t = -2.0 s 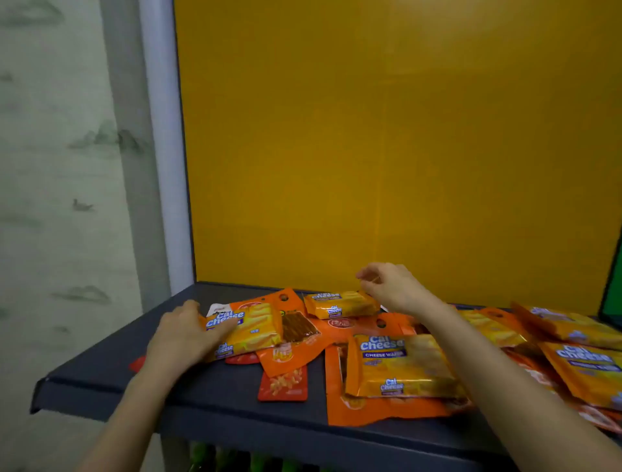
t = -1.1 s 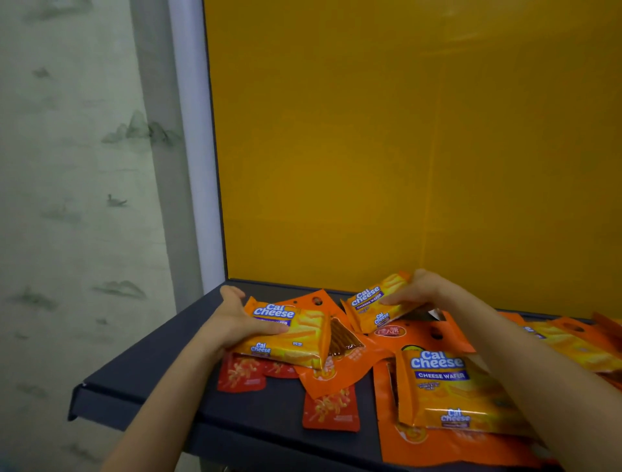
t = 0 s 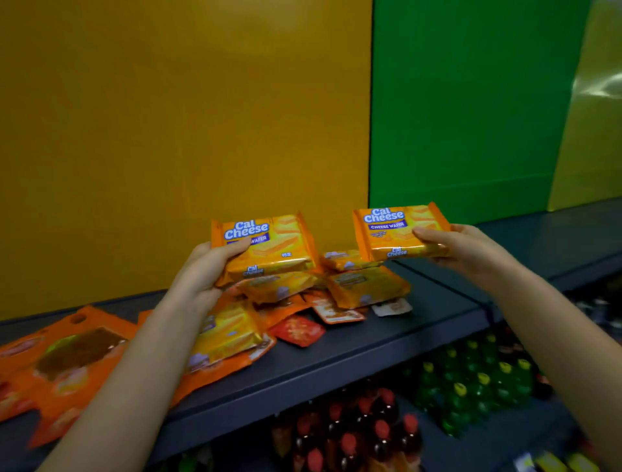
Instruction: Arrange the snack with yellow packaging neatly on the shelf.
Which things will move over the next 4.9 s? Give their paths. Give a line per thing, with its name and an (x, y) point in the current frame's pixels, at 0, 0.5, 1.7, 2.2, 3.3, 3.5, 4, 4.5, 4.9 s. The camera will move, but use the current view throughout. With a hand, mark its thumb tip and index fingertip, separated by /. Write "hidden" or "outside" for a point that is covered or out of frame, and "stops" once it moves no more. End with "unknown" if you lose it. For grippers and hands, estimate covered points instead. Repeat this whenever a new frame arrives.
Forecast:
yellow Cal Cheese wafer pack: (264, 247) (424, 259) (410, 247) (415, 243) stops
yellow Cal Cheese wafer pack: (402, 233) (565, 247) (460, 258) (454, 254) stops
yellow Cal Cheese wafer pack: (277, 285) (277, 285) (277, 285) (277, 285) (277, 285) (285, 284) (286, 281) (289, 265) (377, 237)
yellow Cal Cheese wafer pack: (367, 285) (367, 285) (367, 285) (367, 285) (367, 285) (367, 287) (369, 286) (376, 272) (453, 225)
left hand: (253, 240)/(252, 239) (429, 251)/(412, 251) (413, 237)/(393, 248) (412, 232)/(395, 235) (287, 275)/(262, 280) (287, 273)/(249, 289) (301, 276)/(250, 273) (295, 260)/(263, 257) (369, 232)/(370, 229)
right hand: (412, 230)/(416, 231) (577, 246)/(576, 248) (474, 262)/(468, 250) (469, 253)/(467, 232) (383, 267)/(374, 273) (373, 277)/(375, 269) (373, 279)/(375, 272) (382, 264)/(385, 259) (462, 219)/(458, 223)

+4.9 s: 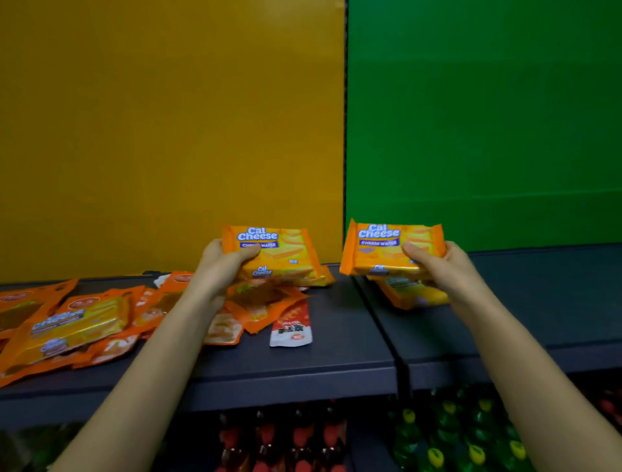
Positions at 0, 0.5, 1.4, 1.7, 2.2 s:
yellow Cal Cheese wafer pack: (272, 254) (447, 315) (444, 323) stops
yellow Cal Cheese wafer pack: (393, 250) (557, 264) (517, 265) (482, 253) (475, 259)
left hand: (260, 247)/(258, 244) (445, 308)/(416, 300) (424, 273)/(395, 276) (414, 248)/(401, 247) (407, 257)/(392, 261)
right hand: (397, 244)/(411, 247) (571, 256)/(574, 258) (525, 256)/(529, 260) (486, 246)/(490, 253) (491, 241)/(501, 238)

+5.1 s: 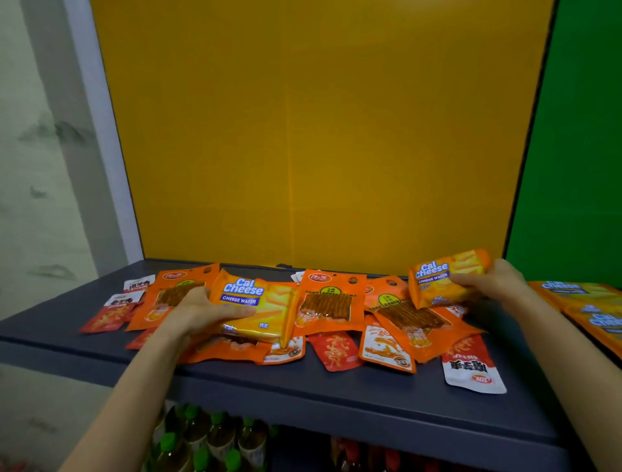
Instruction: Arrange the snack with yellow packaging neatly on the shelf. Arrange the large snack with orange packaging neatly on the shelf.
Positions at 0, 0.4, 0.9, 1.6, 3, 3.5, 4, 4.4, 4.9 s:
yellow Cal Cheese wafer pack: (253, 307) (268, 271) (516, 307) outside outside outside stops
yellow Cal Cheese wafer pack: (449, 278) (478, 267) outside hidden outside outside stops
left hand: (256, 309)/(238, 301) (257, 265)/(256, 264) (482, 292)/(486, 291) outside outside outside outside outside outside
right hand: (445, 277)/(466, 273) (480, 268)/(490, 261) outside unknown

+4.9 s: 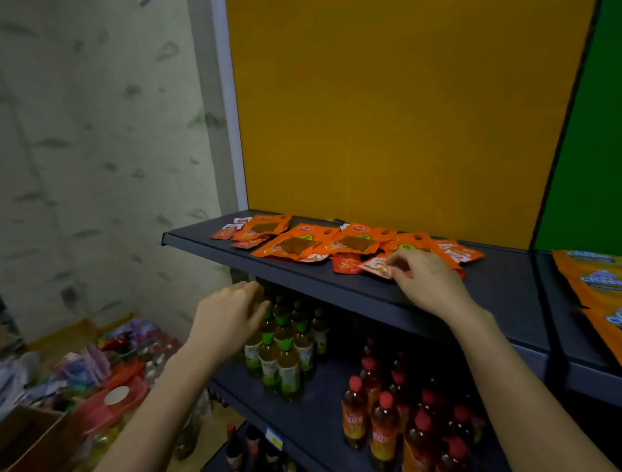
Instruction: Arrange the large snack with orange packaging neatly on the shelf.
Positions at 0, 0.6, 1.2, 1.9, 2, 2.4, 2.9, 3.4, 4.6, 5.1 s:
large orange spicy-strip packet: (357, 240) (357, 240) (361, 244) (405, 215) (435, 224) outside outside outside outside outside
large orange spicy-strip packet: (418, 249) (411, 254) (418, 253) (531, 248) (597, 266) outside hidden hidden outside outside
left hand: (271, 292)/(264, 286) (342, 229)/(330, 229) (354, 246)/(340, 235) (390, 218)/(391, 210) (419, 226)/(422, 216) outside outside outside outside outside
right hand: (391, 263)/(384, 259) (399, 254)/(432, 250) (407, 257)/(435, 253) (539, 241)/(559, 240) (614, 262)/outside outside unknown

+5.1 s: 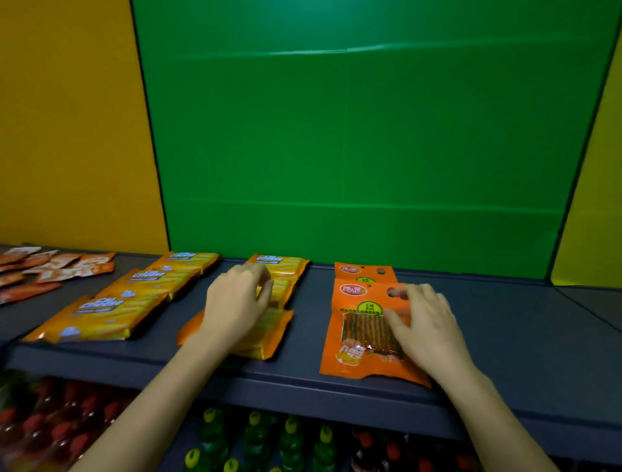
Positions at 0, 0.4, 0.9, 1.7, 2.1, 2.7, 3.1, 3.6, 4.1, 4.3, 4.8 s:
left hand: (270, 275)/(266, 280) (68, 346)/(60, 349) outside outside outside outside outside outside outside outside outside
right hand: (385, 300)/(392, 282) (228, 308)/(223, 297) outside outside outside outside outside outside outside outside outside

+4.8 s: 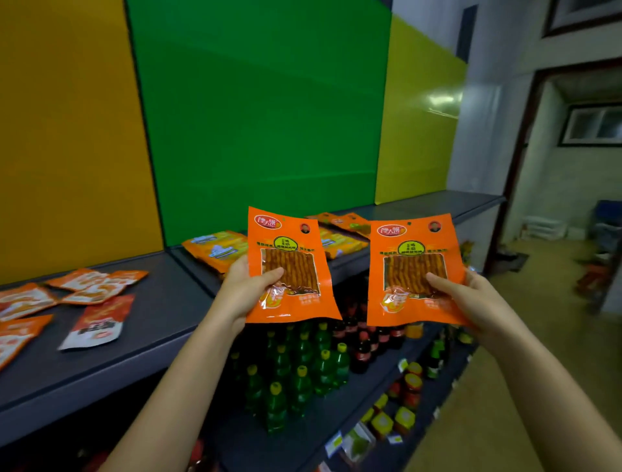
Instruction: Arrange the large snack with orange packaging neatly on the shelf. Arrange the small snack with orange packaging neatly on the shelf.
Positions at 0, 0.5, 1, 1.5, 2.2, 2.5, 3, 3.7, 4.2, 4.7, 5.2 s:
large orange spicy-strip packet: (290, 268) (392, 236) (405, 213) (399, 204) (382, 203) (388, 201) (410, 196) hidden hidden hidden hidden
large orange spicy-strip packet: (416, 272) (479, 243) (468, 212) (432, 203) (403, 214) (400, 218) (418, 212) hidden hidden hidden hidden
left hand: (283, 267)/(279, 254) (390, 235)/(383, 226) (403, 212)/(396, 210) (397, 209)/(399, 205) (376, 209)/(380, 208) (377, 205)/(374, 207) (398, 208)/(390, 212) (376, 342)/(364, 355) outside outside outside
right hand: (424, 274)/(423, 267) (487, 244)/(485, 239) (474, 211)/(471, 209) (439, 201)/(433, 200) (409, 212)/(406, 211) (407, 214)/(405, 210) (411, 204)/(403, 200) (375, 260)/(364, 260) (268, 313)/(248, 317) (54, 329)/(28, 326) outside

